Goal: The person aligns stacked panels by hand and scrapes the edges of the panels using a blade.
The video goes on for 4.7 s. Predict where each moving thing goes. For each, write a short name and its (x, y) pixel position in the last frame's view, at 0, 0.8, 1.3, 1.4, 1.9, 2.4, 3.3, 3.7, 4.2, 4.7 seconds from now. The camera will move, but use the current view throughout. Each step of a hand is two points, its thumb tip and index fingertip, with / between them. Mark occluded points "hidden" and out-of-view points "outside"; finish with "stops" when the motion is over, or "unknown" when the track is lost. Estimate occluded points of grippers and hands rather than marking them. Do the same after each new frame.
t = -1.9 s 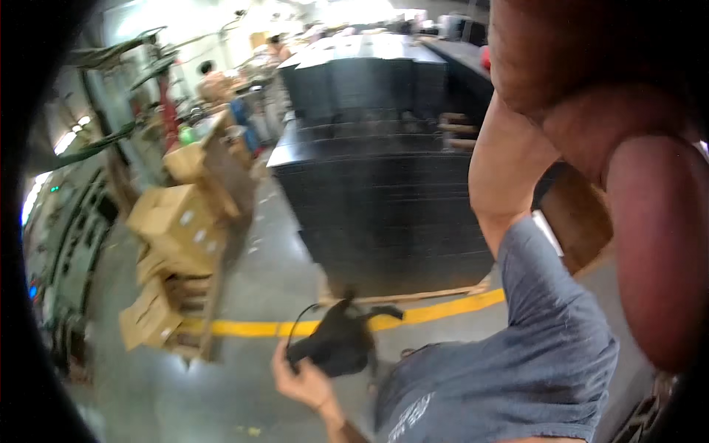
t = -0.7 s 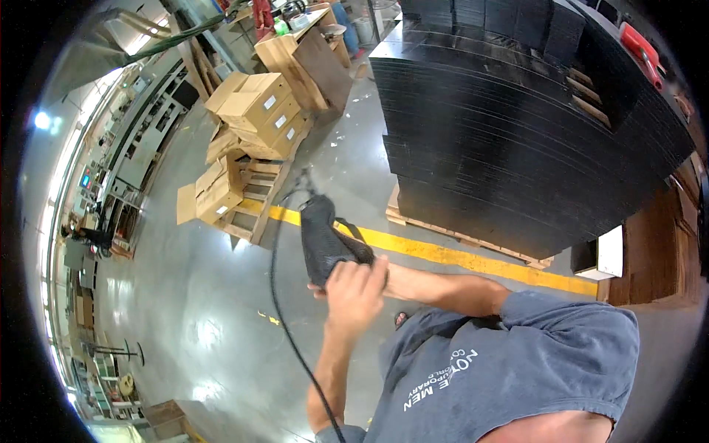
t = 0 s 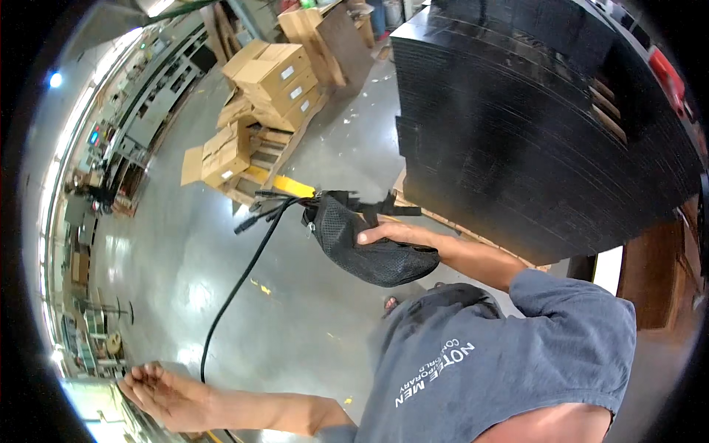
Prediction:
black waist pouch with strap: (366, 246) (337, 303) (300, 309) (299, 331) (342, 382) hidden hidden hidden hidden hidden
left hand: (138, 392)/(123, 378) (294, 289)/(290, 294) (234, 289)/(249, 290) (239, 319)/(252, 321) (286, 389)/(297, 389) (370, 396)/(375, 396) (377, 377)/(380, 375) (374, 371)/(376, 369) (369, 380)/(370, 377) (327, 353)/(333, 342)
right hand: (359, 239)/(343, 225) (343, 303)/(327, 272) (345, 293)/(327, 269) (362, 288)/(349, 275) (399, 303)/(392, 294) (488, 309)/(490, 306) (473, 279)/(471, 276) (504, 285)/(502, 281) (521, 274)/(521, 261) (464, 252)/(459, 260)

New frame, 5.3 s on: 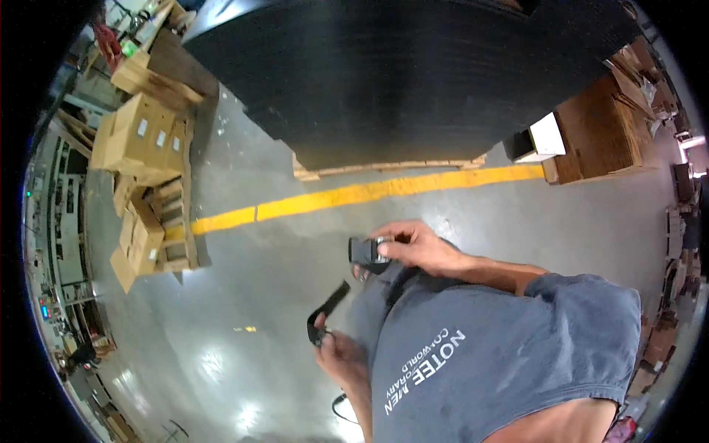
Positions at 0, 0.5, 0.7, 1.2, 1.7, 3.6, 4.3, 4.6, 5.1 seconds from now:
left hand: (327, 333)/(322, 315) (347, 330)/(342, 320) (352, 322)/(354, 311) (371, 314)/(371, 306) (351, 287)/(360, 281) unknown
right hand: (382, 244)/(373, 235) (391, 275)/(376, 270) (392, 288)/(371, 287) (396, 285)/(378, 277) (378, 286)/(356, 282) outside outside outside outside

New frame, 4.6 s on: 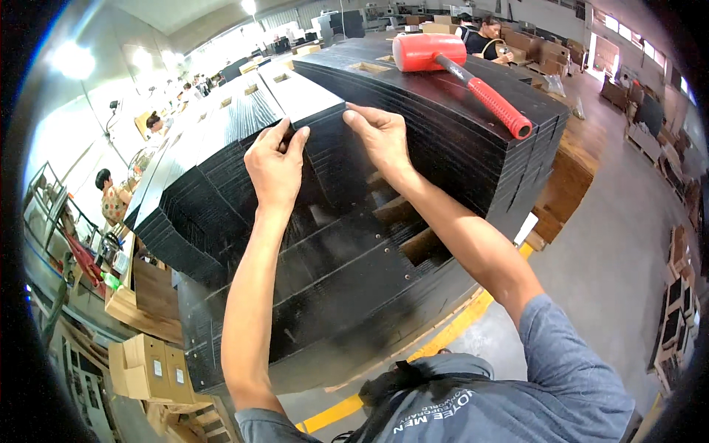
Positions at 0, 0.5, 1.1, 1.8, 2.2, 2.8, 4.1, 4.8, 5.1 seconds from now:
stack of long black panels: (449, 138) (449, 138) (449, 138) (449, 138) (449, 138) (449, 138) (407, 154) (421, 149) (422, 147)
left hand: (305, 129)/(285, 117) (301, 127)/(288, 116) (278, 198)/(271, 190) (286, 191)/(283, 191) (301, 187)/(293, 191) (304, 197)/(301, 195) (403, 252)/(396, 228) (394, 247)/(389, 222) (390, 252)/(382, 231)
right hand: (346, 114)/(347, 106) (340, 115)/(345, 94) (306, 177)/(307, 153) (312, 179)/(312, 158) (325, 174)/(333, 160) (460, 250)/(467, 229) (427, 266)/(446, 229) (430, 269)/(442, 231) (459, 247)/(477, 211)

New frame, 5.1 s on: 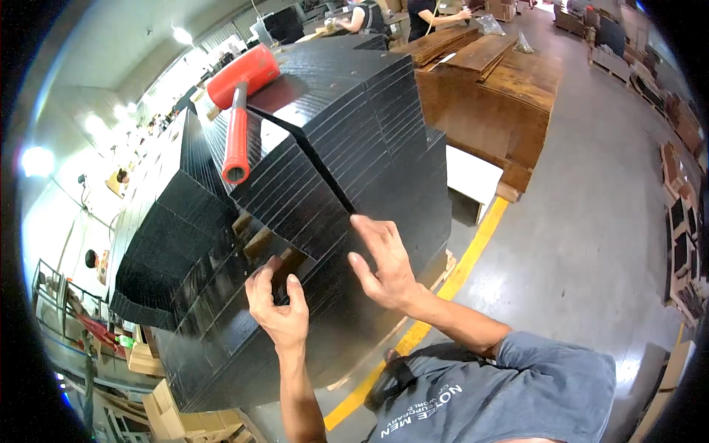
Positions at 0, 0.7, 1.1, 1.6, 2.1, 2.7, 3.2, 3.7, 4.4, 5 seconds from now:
stack of long black panels: (271, 177) (263, 195) (262, 197) (253, 197) (266, 204) (291, 187) (263, 195) (287, 196) (315, 239) (284, 253)
left hand: (287, 279)/(274, 262) (280, 294)/(256, 268) (293, 310)/(257, 293) (296, 304)/(276, 306) (310, 340)/(280, 329) (296, 330)/(266, 317) (290, 307)/(265, 297) (278, 347)/(244, 336) (345, 423)/(304, 419) (372, 372)/(329, 366)
right hand: (356, 257)/(358, 218) (328, 274)/(324, 239) (310, 284)/(302, 248) (321, 279)/(312, 244) (337, 300)/(328, 265) (318, 299)/(327, 276) (309, 290)/(306, 255) (304, 318)/(306, 293) (375, 393)/(373, 370) (393, 348)/(379, 311)

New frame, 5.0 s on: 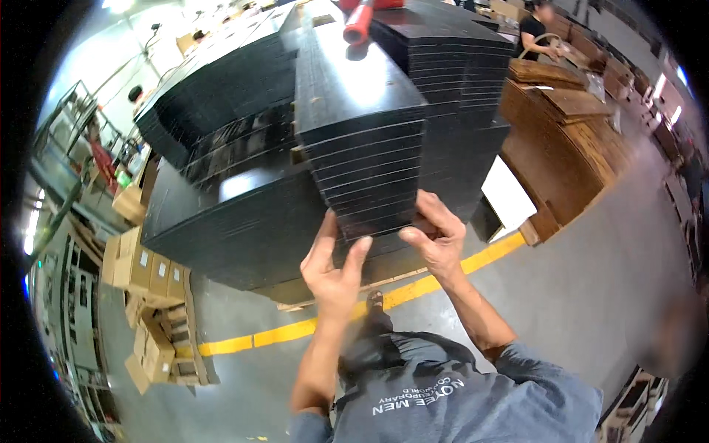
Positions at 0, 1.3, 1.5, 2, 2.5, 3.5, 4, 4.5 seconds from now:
stack of long black panels: (354, 116) (448, 70) (435, 65) (427, 79) (440, 95) (412, 71) (411, 66) (407, 65)
left hand: (364, 240)/(332, 210) (515, 98)/(449, 31) (473, 85)/(423, 38) (442, 89)/(402, 45) (452, 193)/(410, 152) (456, 173)/(440, 161) (442, 171)/(423, 154) (445, 173)/(425, 153)
right hand: (397, 232)/(409, 191) (536, 112)/(555, 65) (513, 93)/(534, 54) (506, 98)/(518, 63) (461, 199)/(472, 157) (473, 180)/(488, 144) (482, 174)/(509, 137) (488, 179)/(509, 144)

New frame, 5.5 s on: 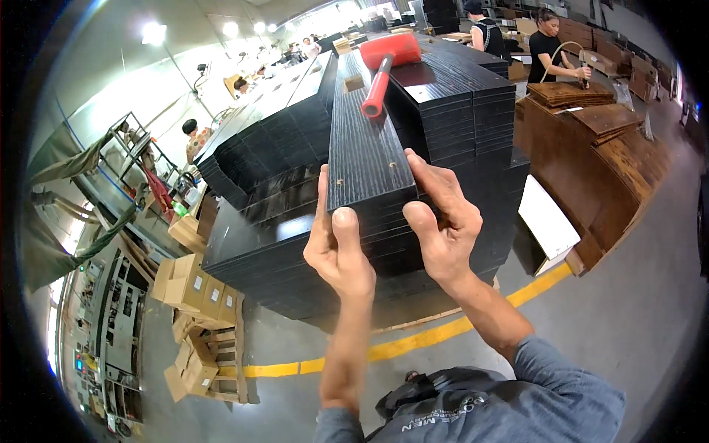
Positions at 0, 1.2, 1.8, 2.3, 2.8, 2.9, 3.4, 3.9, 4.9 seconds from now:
stack of long black panels: (366, 166) (411, 169) (413, 175) stops
small dark scraper blade: hidden hidden hidden hidden hidden (228, 268) (226, 272) (333, 338) (401, 271)
left hand: (346, 208)/(321, 174) (390, 277)/(374, 255) (391, 327)/(393, 316) (321, 350)/(320, 343) (226, 276)/(210, 253) (228, 273)/(215, 249) (221, 285)/(219, 278) (320, 343)/(326, 336) (373, 282)/(378, 268)
right hand: (400, 202)/(413, 161) (436, 261)/(441, 240) (432, 307)/(434, 298) (399, 376)/(399, 371) (419, 371)/(420, 364) (422, 373)/(424, 366) (428, 327)/(430, 323) (493, 253)/(505, 206) (389, 269)/(386, 268)

